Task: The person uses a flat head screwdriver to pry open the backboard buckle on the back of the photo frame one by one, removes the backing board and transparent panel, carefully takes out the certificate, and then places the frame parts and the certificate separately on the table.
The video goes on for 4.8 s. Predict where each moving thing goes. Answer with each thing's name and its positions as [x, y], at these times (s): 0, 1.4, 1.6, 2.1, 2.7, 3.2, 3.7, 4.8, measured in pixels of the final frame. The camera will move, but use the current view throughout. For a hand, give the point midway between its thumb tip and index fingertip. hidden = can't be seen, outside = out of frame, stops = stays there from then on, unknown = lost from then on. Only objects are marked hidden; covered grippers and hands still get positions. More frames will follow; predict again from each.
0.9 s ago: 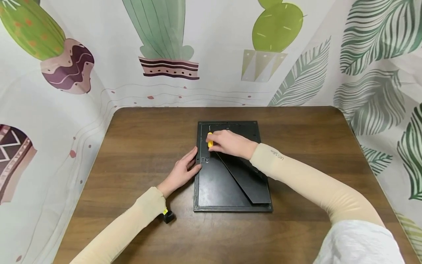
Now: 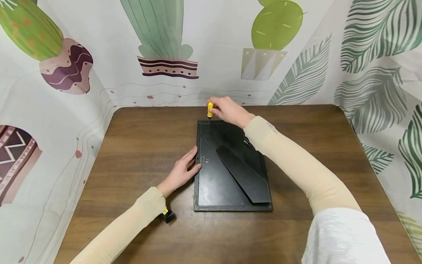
yellow-handled screwdriver: [210, 112] [241, 137] [244, 141] [246, 144] [244, 141] [243, 140] [243, 141] [245, 132]
right hand: [209, 110] [242, 141] [247, 147] [249, 154] [245, 151] [245, 150] [244, 151] [246, 136]

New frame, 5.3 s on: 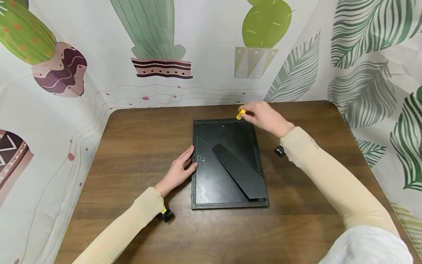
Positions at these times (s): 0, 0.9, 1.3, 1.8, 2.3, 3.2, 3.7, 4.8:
yellow-handled screwdriver: [241, 115] [239, 111] [239, 114] [249, 117] [273, 129] [273, 153] [271, 161] [260, 125]
left hand: [196, 155] [196, 155] [195, 155] [196, 155] [196, 155] [195, 155] [195, 155] [196, 169]
right hand: [241, 114] [240, 108] [241, 115] [253, 116] [277, 124] [272, 158] [265, 167] [256, 125]

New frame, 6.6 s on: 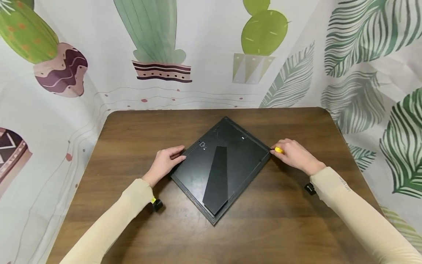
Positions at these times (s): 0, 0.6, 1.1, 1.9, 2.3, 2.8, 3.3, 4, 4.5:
yellow-handled screwdriver: [279, 150] [267, 143] [273, 149] [268, 151] [273, 157] [288, 135] [263, 146] [253, 156] [251, 158]
left hand: [185, 152] [171, 169] [171, 154] [178, 160] [178, 151] stops
right hand: [273, 152] [262, 143] [268, 151] [269, 156] [274, 164] [282, 139] [262, 140] [252, 151] [249, 154]

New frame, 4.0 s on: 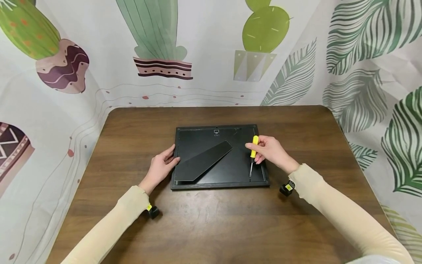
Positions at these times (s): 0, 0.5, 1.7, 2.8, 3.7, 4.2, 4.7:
left hand: [177, 152] [177, 152] [176, 164] [178, 168] stops

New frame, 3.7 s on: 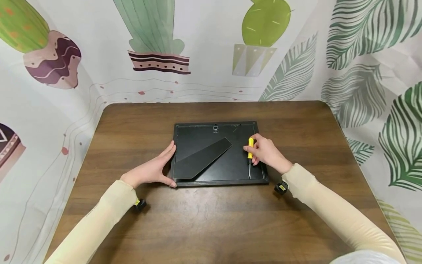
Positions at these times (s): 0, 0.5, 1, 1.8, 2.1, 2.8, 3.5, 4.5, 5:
yellow-handled screwdriver: [251, 155] [250, 155] [250, 154] [256, 154] [252, 155] [253, 161] [257, 174] [264, 151] [267, 151]
right hand: [248, 146] [247, 146] [249, 145] [256, 145] [251, 145] [253, 153] [258, 172] [270, 146] [272, 145]

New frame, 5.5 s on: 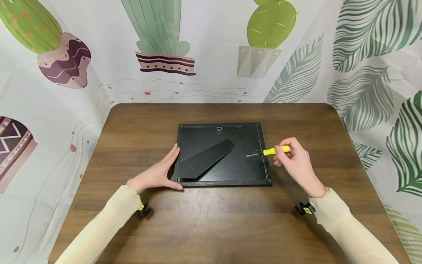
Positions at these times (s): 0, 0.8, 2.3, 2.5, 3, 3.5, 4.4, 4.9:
yellow-handled screwdriver: [270, 152] [263, 153] [269, 151] [274, 151] [291, 152] [302, 156] stops
right hand: [278, 149] [271, 157] [279, 161] [280, 162] [295, 162] [306, 164] [310, 162] [309, 157]

